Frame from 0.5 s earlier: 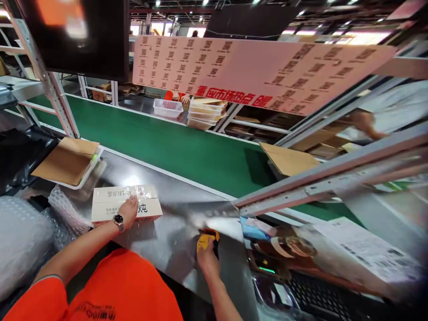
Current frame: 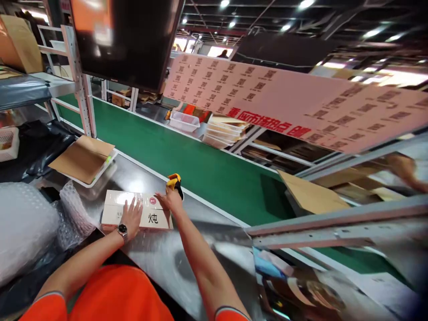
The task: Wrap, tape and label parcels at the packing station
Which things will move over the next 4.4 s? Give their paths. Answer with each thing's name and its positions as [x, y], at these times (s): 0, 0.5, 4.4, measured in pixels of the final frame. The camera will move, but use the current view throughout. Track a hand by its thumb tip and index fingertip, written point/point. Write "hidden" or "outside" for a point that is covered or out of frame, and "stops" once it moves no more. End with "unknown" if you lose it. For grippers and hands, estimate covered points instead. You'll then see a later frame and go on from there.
white printed cardboard box: [136, 212] [141, 225] [153, 213]
yellow tape dispenser: [175, 185] [179, 228] [195, 280]
left hand: [137, 226]/[142, 205] [130, 219]/[142, 215] [172, 221]/[172, 241]
right hand: [159, 192]/[164, 188] [172, 229]/[173, 237] unknown

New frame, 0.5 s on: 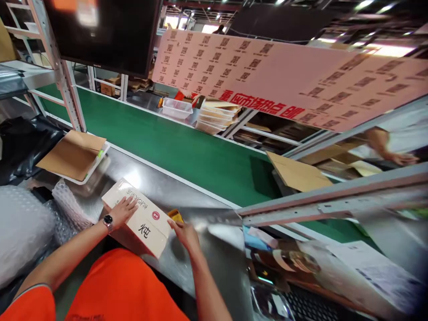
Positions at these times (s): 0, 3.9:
white printed cardboard box: [137, 218] [148, 207]
yellow tape dispenser: [175, 218] [192, 268]
left hand: [126, 214]/[139, 209] [167, 214]/[168, 233]

